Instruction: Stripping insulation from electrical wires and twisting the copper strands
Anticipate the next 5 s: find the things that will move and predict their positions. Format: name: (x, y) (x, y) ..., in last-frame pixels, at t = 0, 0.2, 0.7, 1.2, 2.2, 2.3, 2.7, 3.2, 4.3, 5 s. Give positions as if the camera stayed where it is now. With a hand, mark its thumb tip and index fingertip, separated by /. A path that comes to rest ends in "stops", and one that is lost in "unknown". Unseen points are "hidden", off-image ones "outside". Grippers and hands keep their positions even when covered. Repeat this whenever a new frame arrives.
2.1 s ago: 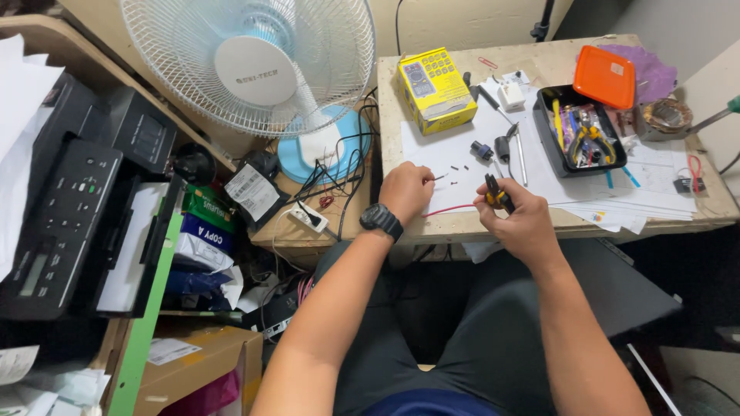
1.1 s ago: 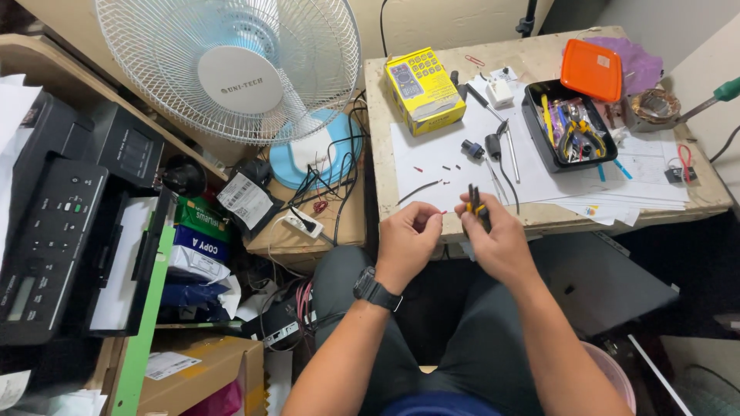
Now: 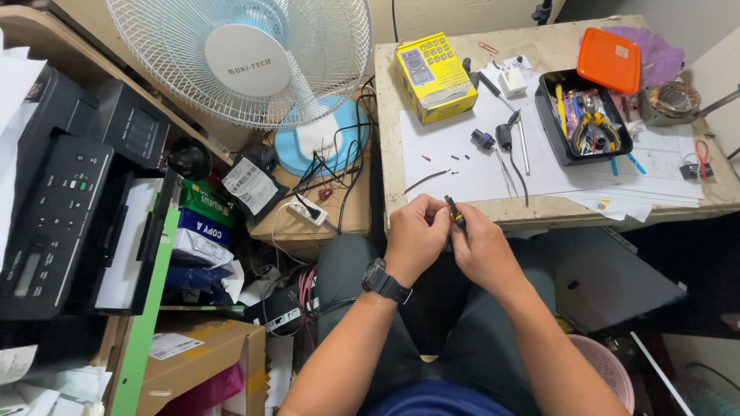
yellow and black pliers: (456, 214) (456, 214) (457, 212) (454, 213) (459, 167) (457, 161) (456, 166) (477, 151) (544, 181) (544, 181)
short red wire: (445, 213) (445, 213) (445, 211) (442, 212) (442, 180) (442, 177) (442, 165) (416, 164) hidden (420, 176)
left hand: (443, 210)/(446, 208) (443, 212)/(447, 210) (444, 209)/(447, 208) (441, 210)/(445, 212) (451, 163)/(443, 165) (451, 157)/(441, 159) (448, 161)/(437, 166) (446, 169)/(428, 166) (426, 185)/(420, 178) (428, 185)/(421, 186)
right hand: (452, 227)/(447, 209) (452, 225)/(447, 215) (455, 221)/(447, 209) (453, 223)/(443, 211) (457, 173)/(449, 169) (454, 167)/(449, 171) (451, 175)/(448, 186) (466, 165)/(471, 156) (458, 177)/(460, 171) (460, 152)/(453, 149)

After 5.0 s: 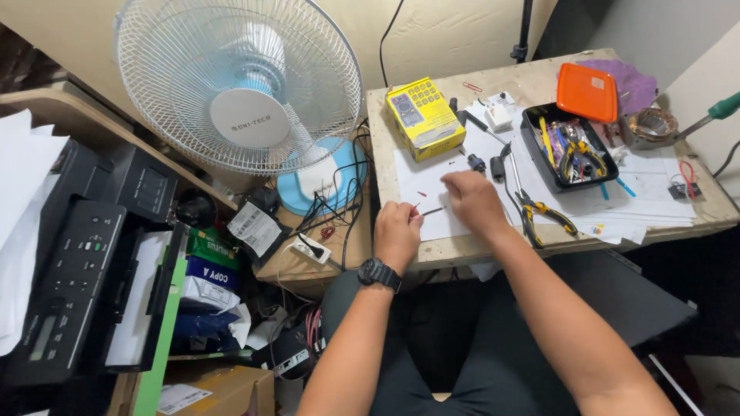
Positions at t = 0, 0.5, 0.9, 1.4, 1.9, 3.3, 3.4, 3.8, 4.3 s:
short red wire: (414, 209) (410, 207) (424, 212) (447, 220) (447, 223) (423, 199) (421, 201) (412, 200) (412, 200)
small bits of wire insulation: (445, 186) (446, 170) (446, 159) stops
left hand: (422, 217)/(415, 218) (420, 216)/(413, 216) (431, 224)/(424, 216) (437, 221)/(443, 221) (442, 228)/(437, 228) (417, 200)/(415, 194) (414, 202)/(412, 193) (425, 210)/(425, 203) (433, 207)/(428, 208)
right hand: (449, 183)/(443, 181) (448, 165)/(450, 163) (436, 214)/(429, 193) (459, 215)/(455, 214) (460, 218)/(458, 221) (451, 213)/(449, 210) (445, 210)/(442, 201) (445, 205)/(445, 202) (448, 196)/(452, 197)

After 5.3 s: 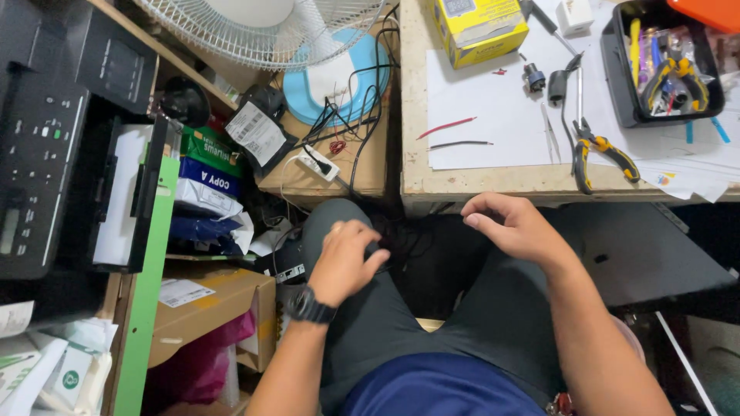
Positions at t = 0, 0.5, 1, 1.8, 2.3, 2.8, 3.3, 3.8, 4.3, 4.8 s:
long thin black cable: hidden hidden (338, 260) outside (194, 392) outside (265, 407) (284, 393) (303, 344) (310, 348)
left hand: (383, 256)/(378, 242) (359, 280)/(352, 281) (297, 288)/(293, 275) (207, 409)/(218, 406) outside outside outside (267, 405)/(269, 407) (326, 363)/(314, 339) (308, 341)/(307, 339)
right hand: (470, 216)/(463, 212) (405, 232)/(398, 226) (384, 261)/(379, 261) (306, 312)/(289, 260) (239, 325)/(231, 324) (277, 290)/(259, 276) (285, 393)/(285, 391) (298, 387)/(296, 386) (313, 351)/(310, 349) (307, 345)/(299, 342)

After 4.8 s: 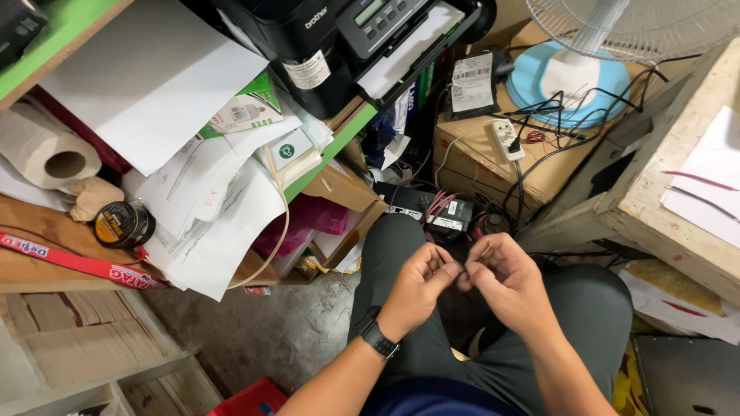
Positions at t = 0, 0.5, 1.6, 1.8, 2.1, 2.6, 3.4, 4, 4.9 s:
long thin black cable: (462, 269) (452, 260) (392, 115) (266, 147) hidden hidden hidden hidden hidden
left hand: (456, 264)/(455, 262) (453, 265)/(453, 256) (391, 123)/(394, 127) (248, 151)/(260, 156) unknown
right hand: (468, 265)/(467, 257) (459, 256)/(461, 242) (399, 106)/(396, 109) (276, 124)/(283, 134) unknown

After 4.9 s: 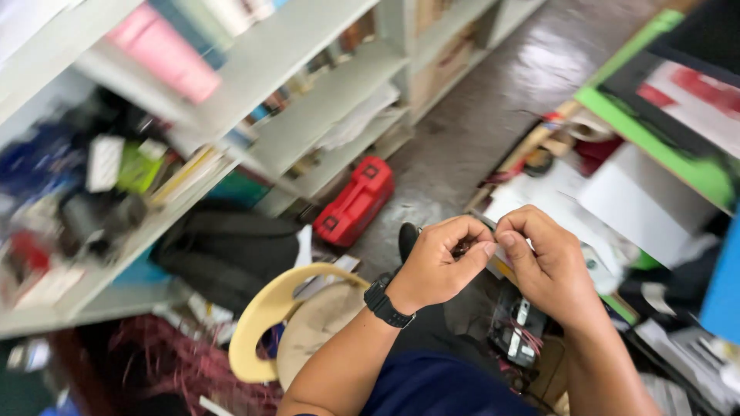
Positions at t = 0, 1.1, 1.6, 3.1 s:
long thin black cable: (494, 239) (683, 330) (646, 302) outside
blue clipboard: (726, 283) (726, 283) outside outside
left hand: (491, 246)/(492, 248) (675, 325)/(673, 324) (657, 320)/(654, 323) outside
right hand: (503, 229)/(498, 240) outside outside outside/(636, 413)

